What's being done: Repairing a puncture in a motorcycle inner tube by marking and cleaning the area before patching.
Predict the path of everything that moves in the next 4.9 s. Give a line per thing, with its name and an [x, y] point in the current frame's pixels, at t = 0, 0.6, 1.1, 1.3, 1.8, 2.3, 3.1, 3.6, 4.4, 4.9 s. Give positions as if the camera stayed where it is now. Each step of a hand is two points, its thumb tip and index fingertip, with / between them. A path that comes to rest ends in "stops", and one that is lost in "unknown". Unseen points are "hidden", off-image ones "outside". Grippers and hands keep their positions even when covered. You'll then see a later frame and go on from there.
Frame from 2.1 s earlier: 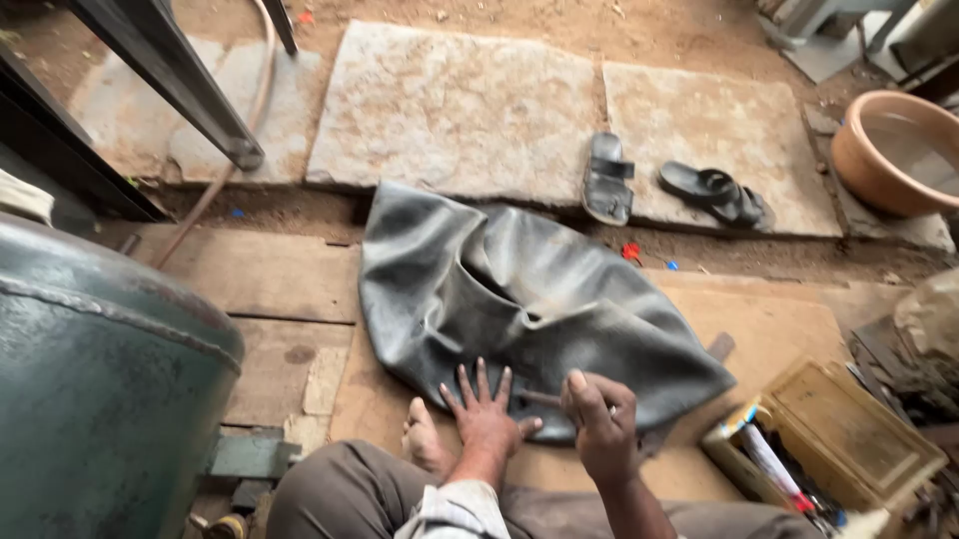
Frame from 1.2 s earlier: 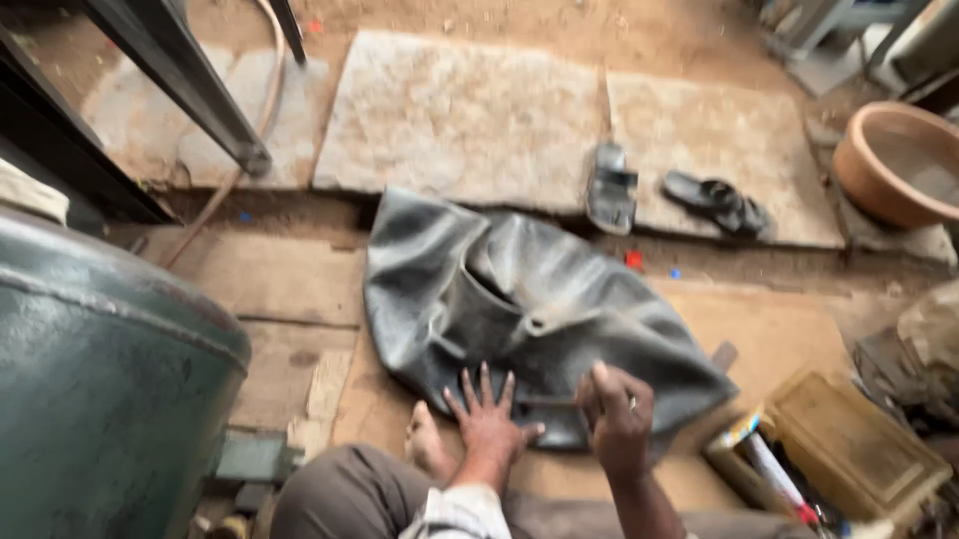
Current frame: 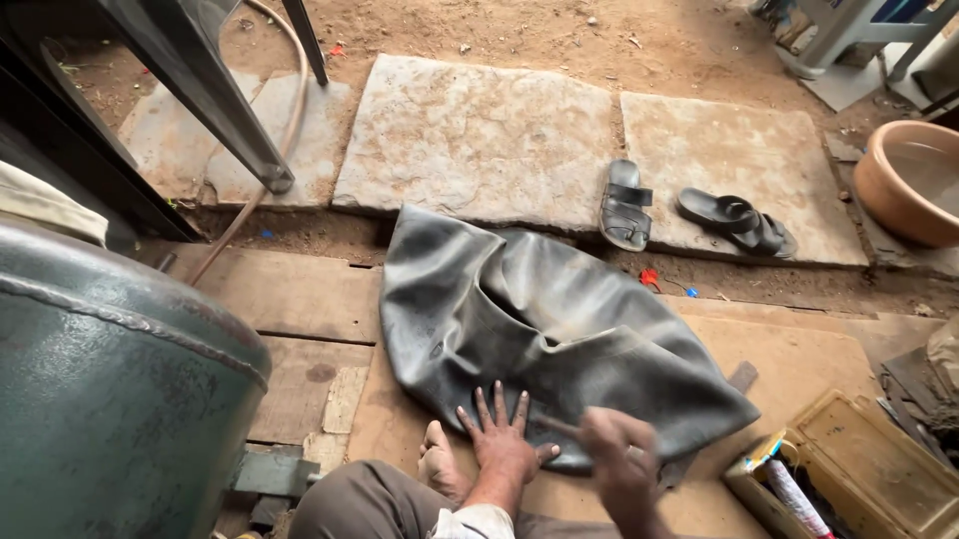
metal tire lever: [574, 431] [578, 436] [583, 436] [590, 429] [580, 432] [584, 437] [585, 438] [590, 429] [590, 429] [598, 428]
right hand: [591, 433]/[587, 423] [599, 414]/[606, 454] [608, 414]/[608, 452] [629, 416]/[629, 458] [604, 423]/[598, 428] [609, 414]/[611, 455] [609, 415]/[612, 453] [618, 404]/[617, 443] [615, 402]/[617, 442] [629, 401]/[618, 435]

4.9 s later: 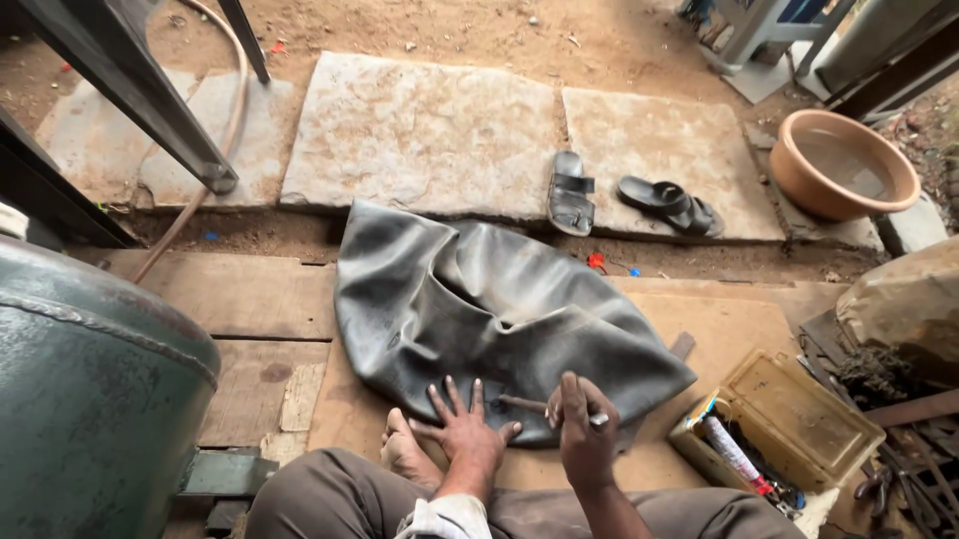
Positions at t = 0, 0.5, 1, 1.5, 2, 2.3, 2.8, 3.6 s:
metal tire lever: [541, 406] [534, 406] [522, 412] [520, 408] [526, 406] stops
right hand: [569, 378]/[560, 411] [563, 380]/[559, 422] [541, 390]/[544, 429] [536, 384]/[539, 422] [547, 381]/[550, 415] [543, 382]/[543, 417] [544, 386]/[545, 421] [537, 385]/[535, 413]

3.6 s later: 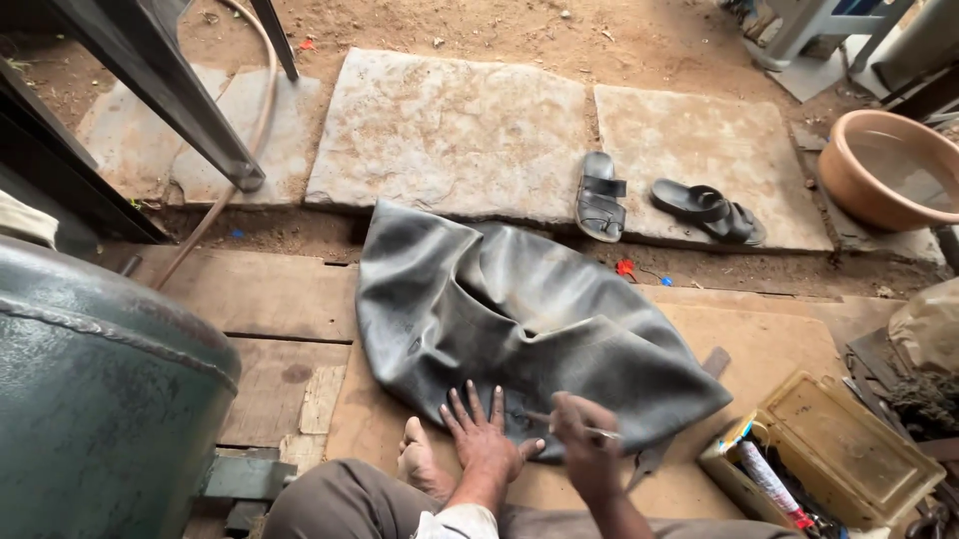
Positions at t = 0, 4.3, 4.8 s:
metal tire lever: [551, 421] [534, 412] [530, 415]
left hand: [542, 444]/[496, 387] [555, 413]/[542, 415] [554, 416]/[542, 418]

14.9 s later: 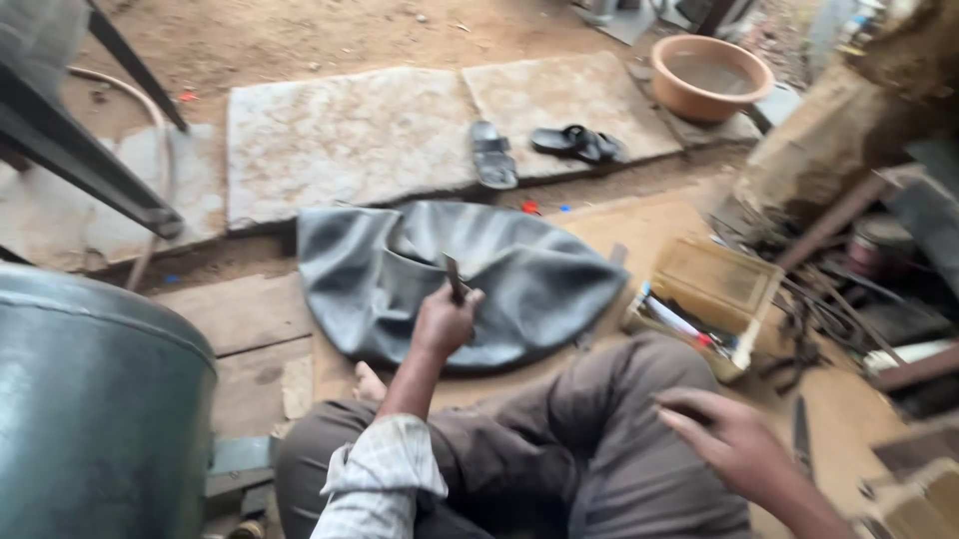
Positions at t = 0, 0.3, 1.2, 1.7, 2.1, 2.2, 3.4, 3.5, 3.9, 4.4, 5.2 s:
metal tire lever: [456, 290] [476, 316] [471, 278] [467, 264] [466, 279] [466, 275] [470, 283] [469, 273] [466, 277] [467, 283] [534, 296]
left hand: [479, 293]/[469, 297] [486, 318]/[482, 313] [477, 355]/[454, 324] stops
right hand: [638, 398]/[631, 380] [473, 312]/[481, 252] [480, 255]/[478, 271] [485, 238]/[494, 272] [482, 249]/[490, 281] [488, 251]/[495, 284] [490, 247]/[494, 279] [491, 243]/[496, 277] [488, 251]/[491, 279] [491, 255]/[489, 278] [536, 306]/[544, 299]

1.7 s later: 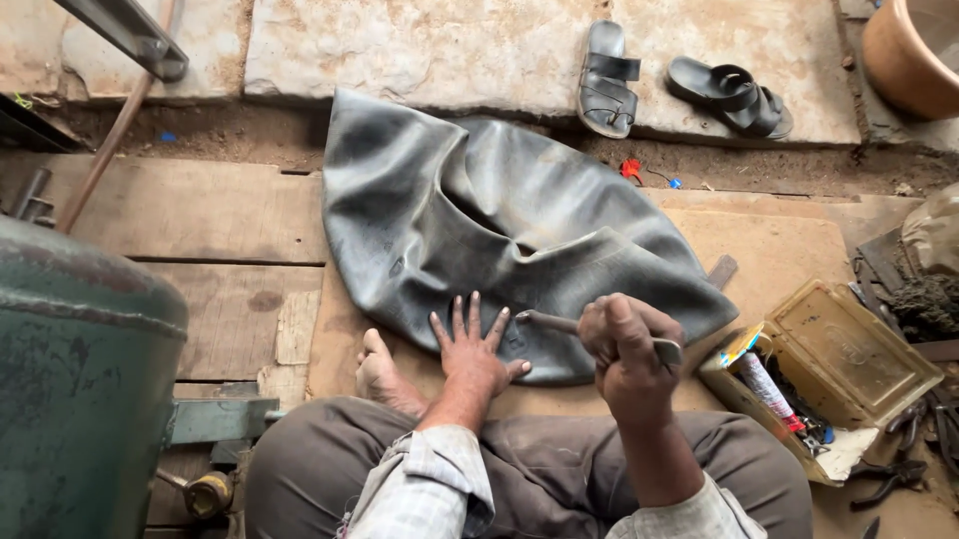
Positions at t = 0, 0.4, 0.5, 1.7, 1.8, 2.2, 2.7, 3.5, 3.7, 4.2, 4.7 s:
metal tire lever: [571, 326] [560, 340] [563, 338] [564, 345] [569, 339] [561, 338] [558, 340] [625, 343] [616, 400] [617, 436] [631, 450]
right hand: [612, 303]/[606, 350] [598, 308]/[593, 351] [608, 319]/[599, 362] [608, 306]/[599, 349] [618, 311]/[606, 355] [606, 314]/[596, 353] [607, 317]/[589, 340] [625, 359]/[636, 349] [625, 407]/[608, 383] [632, 456]/[626, 425] [649, 480]/[659, 452]

